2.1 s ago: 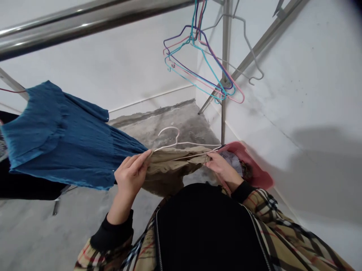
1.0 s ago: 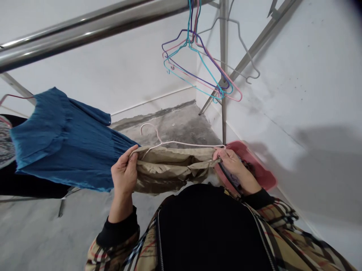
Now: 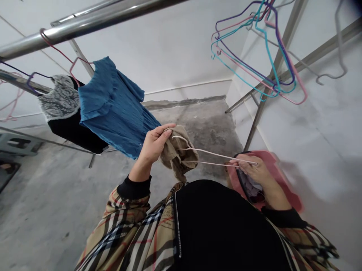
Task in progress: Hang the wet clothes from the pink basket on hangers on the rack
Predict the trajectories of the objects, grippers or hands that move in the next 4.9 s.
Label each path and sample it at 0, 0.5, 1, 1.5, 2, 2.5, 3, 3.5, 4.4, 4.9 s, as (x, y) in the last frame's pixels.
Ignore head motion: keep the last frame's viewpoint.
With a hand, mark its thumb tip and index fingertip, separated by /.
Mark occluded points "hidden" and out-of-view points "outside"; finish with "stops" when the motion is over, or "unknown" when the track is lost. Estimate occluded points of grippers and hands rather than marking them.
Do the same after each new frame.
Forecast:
khaki shirt: (179, 153) (182, 153) (182, 161) (187, 160) (198, 157) (193, 157) (200, 157) (211, 157) (210, 151) (210, 153)
pale pinkish-white hanger: (198, 154) (198, 149) (196, 144) (200, 143) (189, 149) (184, 144) (194, 151) (209, 137) (212, 133) (208, 139)
left hand: (172, 131)/(174, 126) (170, 126)/(178, 124) (186, 140)/(185, 136) (188, 142)/(185, 141) (180, 150)/(178, 152) (178, 144)/(176, 146) (190, 149)/(185, 151) (178, 147)/(176, 135) (165, 135)/(166, 133) (181, 142)/(184, 138)
right hand: (238, 161)/(230, 161) (231, 155)/(222, 156) (224, 155)/(222, 145) (213, 150)/(210, 148) (240, 145)/(240, 139) (242, 152)/(240, 140) (225, 157)/(227, 161) (248, 151)/(241, 149) (251, 148)/(243, 146) (245, 144)/(239, 145)

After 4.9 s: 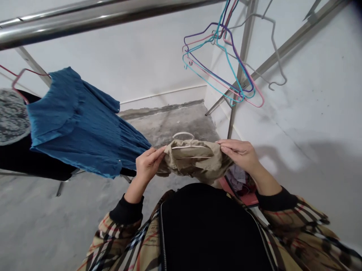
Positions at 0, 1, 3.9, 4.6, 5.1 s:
khaki shirt: (193, 160) (198, 153) (113, 116) stops
pale pinkish-white hanger: (189, 146) (171, 136) hidden hidden hidden
light gray garment: (238, 178) (238, 178) hidden (258, 157) (245, 144)
left hand: (163, 153)/(166, 148) (152, 143)/(153, 139) (213, 172)/(209, 173) (272, 157)/(264, 140) (275, 146)/(253, 144)
right hand: (222, 148)/(217, 148) (234, 154)/(227, 159) unknown

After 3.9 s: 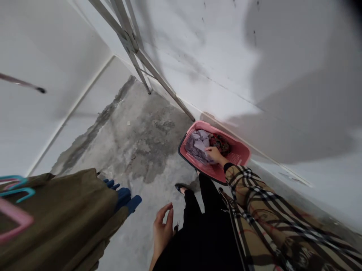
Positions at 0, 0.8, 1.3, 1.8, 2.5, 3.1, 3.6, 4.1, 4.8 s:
light gray garment: hidden (196, 247) hidden hidden hidden hidden hidden hidden outside
left hand: (172, 209)/(171, 205) (203, 221)/(185, 175) unknown

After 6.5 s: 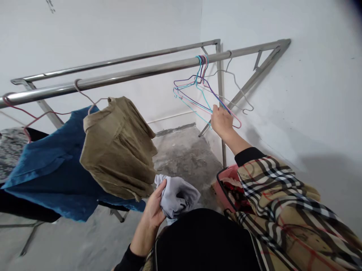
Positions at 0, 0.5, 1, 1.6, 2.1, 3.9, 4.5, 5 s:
light gray garment: (178, 196) (181, 195) (177, 195) (166, 184) (176, 182) (179, 176) (177, 176) (182, 182)
turquoise hanger: (197, 100) (194, 98) (190, 102) (214, 190) (200, 189) (211, 158) (177, 156) (181, 164)
left hand: (168, 182)/(177, 179) (170, 180)/(178, 178) (162, 179)/(170, 176) (147, 169)/(153, 164) (168, 171)/(176, 172) (170, 165)/(167, 164) (148, 174)/(142, 172) (149, 179)/(147, 175)
right hand: (213, 115)/(213, 110) (196, 109)/(194, 114) (200, 119)/(198, 119) (224, 184)/(218, 188) (203, 181)/(199, 188) (196, 174)/(194, 172) (212, 166)/(211, 169) (218, 160)/(219, 159)

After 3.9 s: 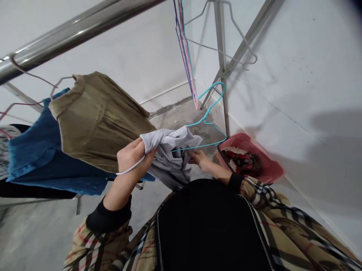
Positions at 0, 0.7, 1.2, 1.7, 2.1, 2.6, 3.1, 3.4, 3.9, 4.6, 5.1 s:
light gray garment: (170, 153) (168, 154) (173, 159) (166, 155) (165, 153) (175, 172) (180, 158) (176, 153) (172, 157) (189, 159) (193, 159)
turquoise hanger: (201, 132) (166, 134) (171, 141) (159, 135) (165, 142) (169, 156) (178, 146) (170, 137) (188, 140) (210, 132) (205, 139)
left hand: (153, 145)/(151, 143) (135, 155)/(131, 153) (140, 159)/(138, 156) (126, 153)/(125, 152) (132, 152)/(129, 151) (136, 158)/(133, 156) (140, 160)/(140, 157) (132, 157)/(130, 153) (141, 158)/(139, 154) (148, 152)/(151, 150) (143, 171)/(142, 156)
right hand: (190, 149)/(189, 146) (206, 139)/(205, 142) (211, 132)/(213, 131) (195, 178)/(193, 179) (203, 143)/(197, 140) (204, 187)/(197, 181) (222, 138)/(222, 140) (222, 143)/(221, 144) (209, 148)/(201, 138) (217, 143)/(209, 141) (221, 149)/(209, 146)

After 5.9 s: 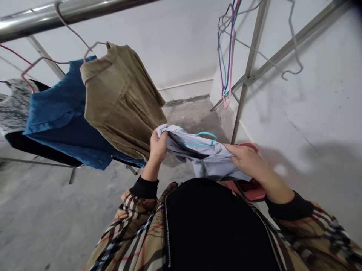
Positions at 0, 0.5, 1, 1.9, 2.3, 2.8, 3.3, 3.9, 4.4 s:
light gray garment: (201, 154) (200, 153) (200, 155) (207, 155) (206, 153) (199, 150) (187, 142) (200, 150) (209, 138)
turquoise hanger: (206, 145) (211, 145) (216, 147) (219, 143) (215, 140) (199, 130) (186, 123) (197, 130) (215, 86)
left hand: (167, 130)/(166, 126) (170, 141)/(165, 138) (166, 135)/(163, 136) (185, 153)/(178, 150) (176, 145)/(174, 143) (164, 139)/(162, 141) (157, 131)/(152, 134) (157, 134)/(155, 131) (165, 132)/(162, 125)
right hand: (232, 156)/(217, 147) (235, 155)/(220, 149) (237, 157)/(221, 151) (228, 154)/(219, 152) (233, 145)/(229, 142) (238, 157)/(231, 149) (226, 142)/(221, 138) (234, 153)/(228, 151) (254, 133)/(246, 126)

